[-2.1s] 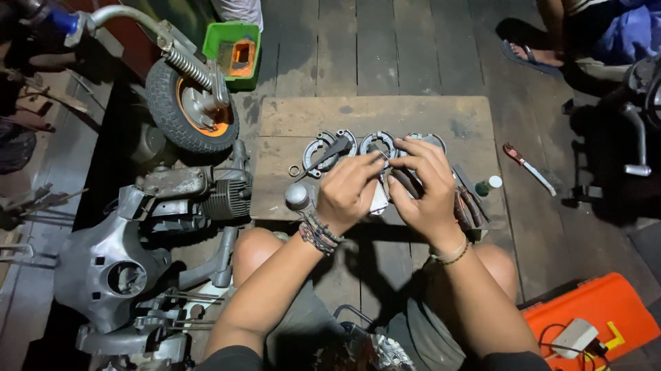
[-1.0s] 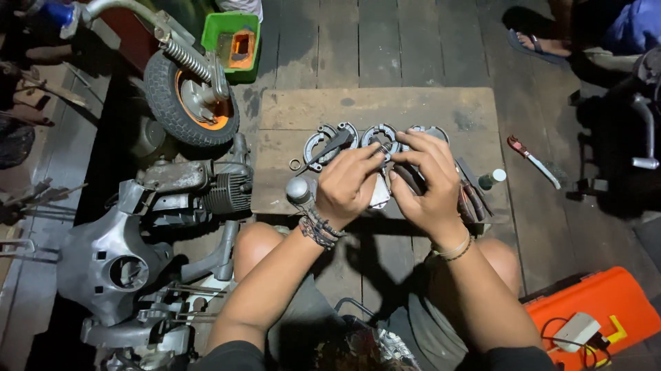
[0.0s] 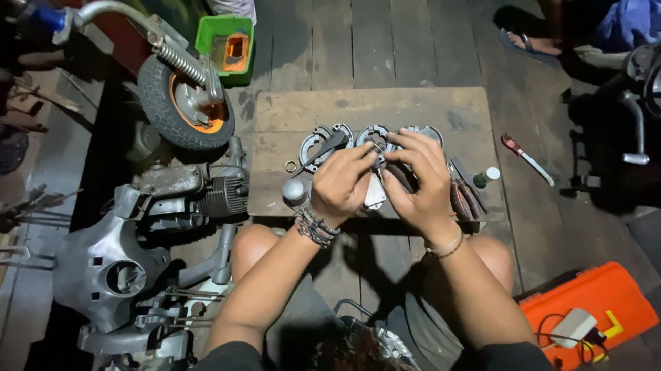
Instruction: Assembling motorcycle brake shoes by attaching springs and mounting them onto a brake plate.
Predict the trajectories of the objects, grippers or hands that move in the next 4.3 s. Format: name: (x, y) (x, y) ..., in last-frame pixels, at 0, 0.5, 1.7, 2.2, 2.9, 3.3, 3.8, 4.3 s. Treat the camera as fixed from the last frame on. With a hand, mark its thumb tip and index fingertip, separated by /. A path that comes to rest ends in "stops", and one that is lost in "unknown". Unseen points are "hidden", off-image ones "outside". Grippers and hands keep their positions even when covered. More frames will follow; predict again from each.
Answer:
left hand: (372, 161)/(378, 155) (375, 162)/(375, 153) (375, 162)/(377, 157) (365, 153)/(365, 151) (371, 159)/(372, 156) (367, 159)/(368, 153) (366, 158)/(369, 152) (371, 161)/(374, 158)

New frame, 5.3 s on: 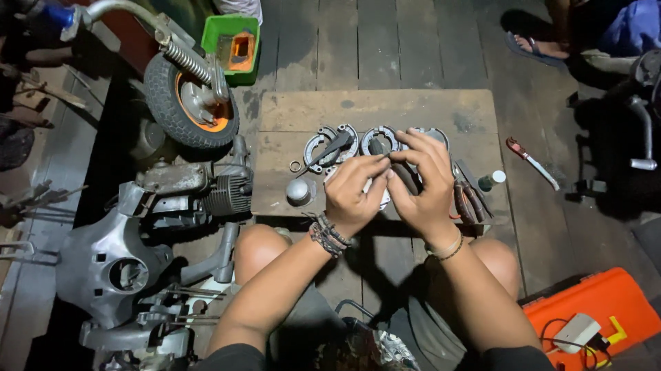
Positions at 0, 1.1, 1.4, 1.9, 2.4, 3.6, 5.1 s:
small metal spring: (388, 156) (386, 155) (385, 152) (387, 155) (385, 153) (386, 152) (376, 151)
left hand: (387, 168)/(389, 163) (384, 166)/(387, 162) (382, 165)/(385, 160) (384, 167)/(388, 163) (380, 164)/(383, 159) (382, 163)/(385, 158) (367, 156)/(368, 153)

